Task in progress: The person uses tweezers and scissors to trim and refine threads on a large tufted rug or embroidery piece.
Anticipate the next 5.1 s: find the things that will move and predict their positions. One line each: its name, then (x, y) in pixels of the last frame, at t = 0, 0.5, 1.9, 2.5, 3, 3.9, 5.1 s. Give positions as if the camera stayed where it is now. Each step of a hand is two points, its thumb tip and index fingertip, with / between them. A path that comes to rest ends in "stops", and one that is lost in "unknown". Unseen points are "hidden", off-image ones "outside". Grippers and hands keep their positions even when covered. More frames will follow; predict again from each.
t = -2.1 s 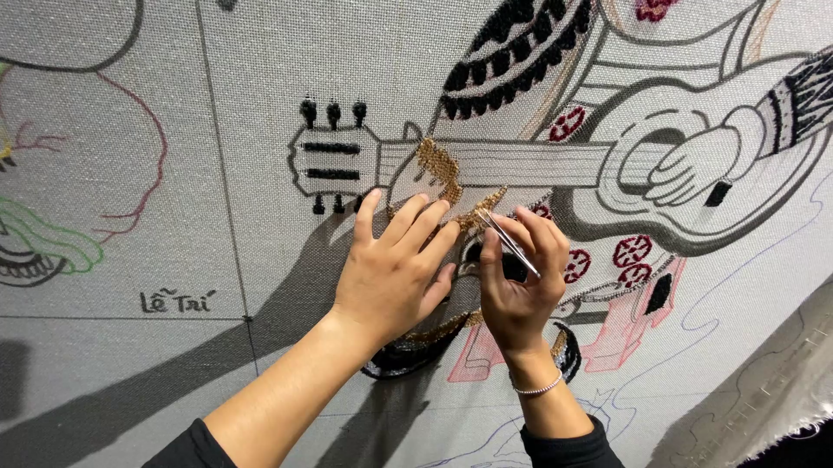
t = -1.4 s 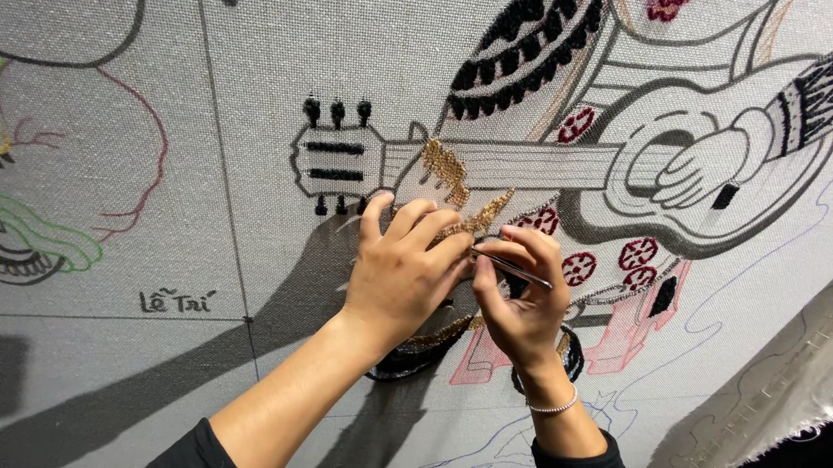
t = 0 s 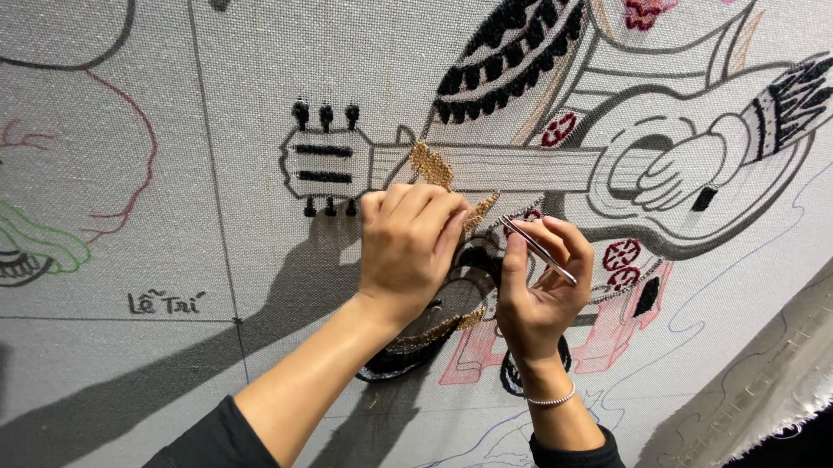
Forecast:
metal tweezers: (539, 251) (532, 254) (498, 246) (494, 244) (501, 241) (497, 240) (503, 243)
left hand: (470, 212)/(462, 209) (477, 246)/(470, 219) (439, 272)/(415, 267) (439, 277)/(414, 265) (437, 278)/(411, 267) stops
right hand: (513, 240)/(546, 220) (510, 245)/(542, 223) (475, 232)/(485, 217) (472, 235)/(480, 220) (480, 234)/(491, 217) (476, 232)/(493, 206) (482, 236)/(495, 213)

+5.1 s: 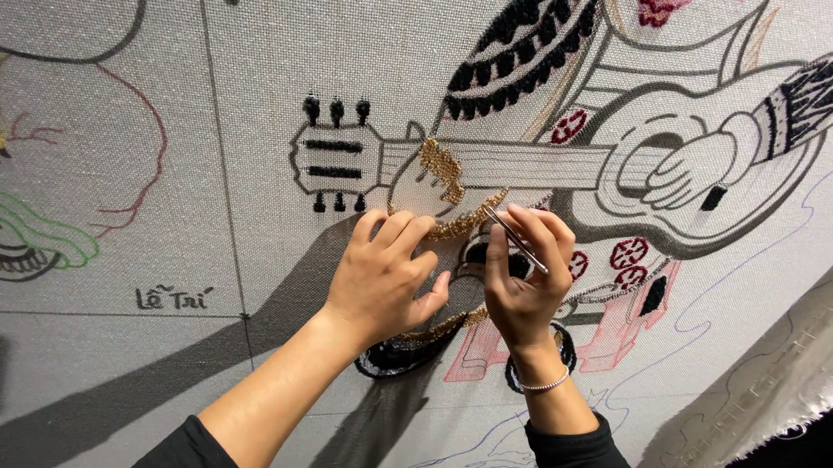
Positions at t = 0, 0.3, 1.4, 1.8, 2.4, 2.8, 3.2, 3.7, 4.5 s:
metal tweezers: (517, 239) (511, 240) (507, 237) (536, 245) (508, 238) (531, 247) (510, 237) (539, 249) (521, 243)
right hand: (495, 232)/(510, 209) (490, 232)/(500, 211) (487, 227)/(494, 208) (512, 235)/(529, 216) (486, 229)/(501, 202) (506, 236)/(523, 218) (487, 229)/(505, 202) (516, 235)/(538, 216) (497, 234)/(519, 210)

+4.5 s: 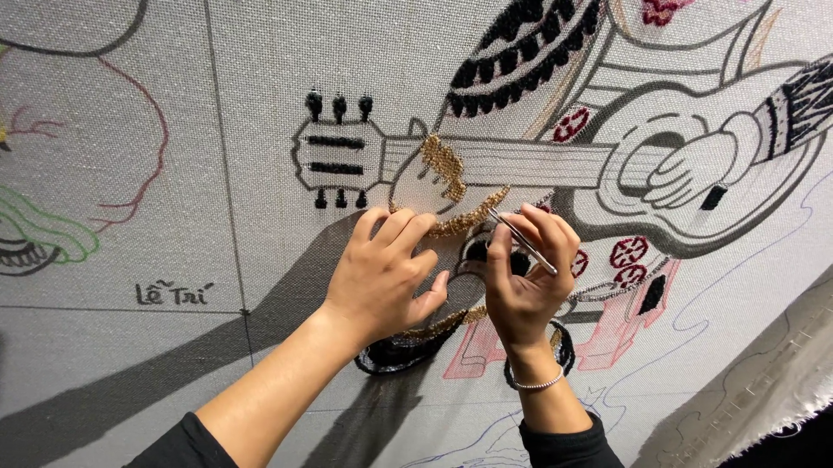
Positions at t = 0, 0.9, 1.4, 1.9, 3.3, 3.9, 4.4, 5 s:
metal tweezers: (523, 241) (522, 240) (514, 239) (513, 241) (532, 251) (542, 269) (522, 285) (519, 233)
left hand: (447, 276)/(418, 264) (445, 276)/(419, 264) (445, 277)/(416, 266) (446, 278)/(418, 267) (446, 280)/(421, 267) (468, 314)/(436, 306) (480, 287)/(480, 277) (463, 248)/(473, 180)
right hand: (500, 232)/(522, 208) (498, 231)/(522, 207) (490, 228)/(506, 206) (491, 230)/(512, 205) (507, 240)/(540, 216) (516, 273)/(522, 255) (496, 292)/(493, 277) (491, 225)/(500, 214)

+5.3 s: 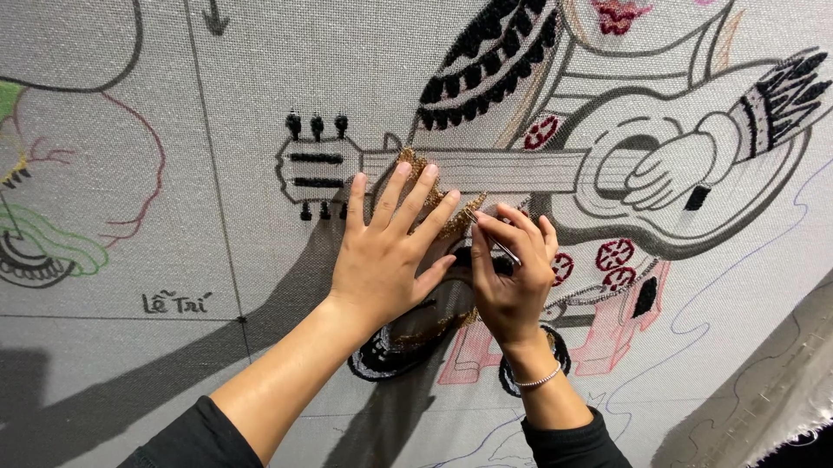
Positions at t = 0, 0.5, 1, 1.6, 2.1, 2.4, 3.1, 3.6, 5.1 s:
left hand: (451, 260)/(455, 193) (450, 259)/(457, 195) (449, 261)/(456, 195) (452, 264)/(458, 196) (451, 268)/(457, 199) (450, 270)/(458, 202) (451, 276)/(461, 210) stops
right hand: (474, 233)/(479, 220) (476, 233)/(479, 224) (474, 235)/(481, 225) (489, 236)/(498, 229) (485, 233)/(489, 225) (474, 233)/(478, 224) (474, 232)/(478, 223) (493, 234)/(503, 226) (482, 235)/(487, 223)

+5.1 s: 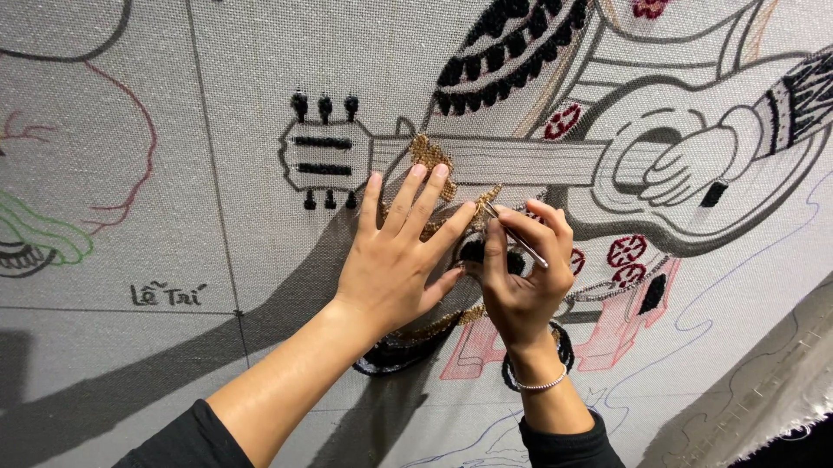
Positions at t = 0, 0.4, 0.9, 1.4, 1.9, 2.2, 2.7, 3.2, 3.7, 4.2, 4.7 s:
metal tweezers: (515, 235) (510, 230) (531, 243) (511, 226) stops
right hand: (492, 228)/(498, 215) (489, 224)/(493, 216) (506, 231)/(515, 221) (490, 220)/(498, 209) (488, 225)/(491, 216) stops

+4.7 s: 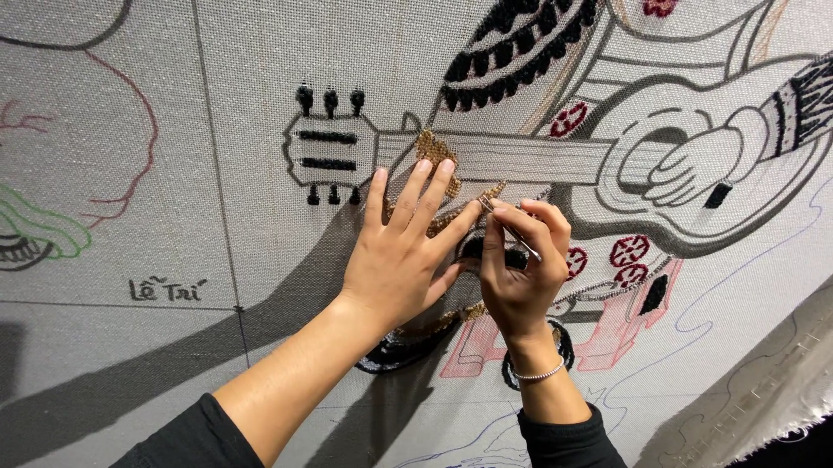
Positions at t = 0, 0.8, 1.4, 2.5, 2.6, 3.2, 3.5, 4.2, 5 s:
metal tweezers: (510, 229) (514, 231) (519, 233) (512, 233) (511, 232) (526, 235) (531, 235) (541, 236) (515, 226)
left hand: (458, 267)/(475, 201) (460, 269)/(470, 203) (461, 269)/(469, 205) (463, 271)/(478, 204) (460, 272)/(473, 203) (461, 273)/(477, 204) (453, 270)/(478, 232) (475, 259)/(476, 251) (473, 257)/(467, 218)
right hand: (489, 223)/(495, 211) (490, 223)/(499, 213) (494, 223)/(500, 212) (491, 227)/(497, 214) (491, 226)/(494, 216) (505, 226)/(516, 214) (508, 226)/(518, 215) (517, 229)/(528, 216) (492, 217)/(498, 206)

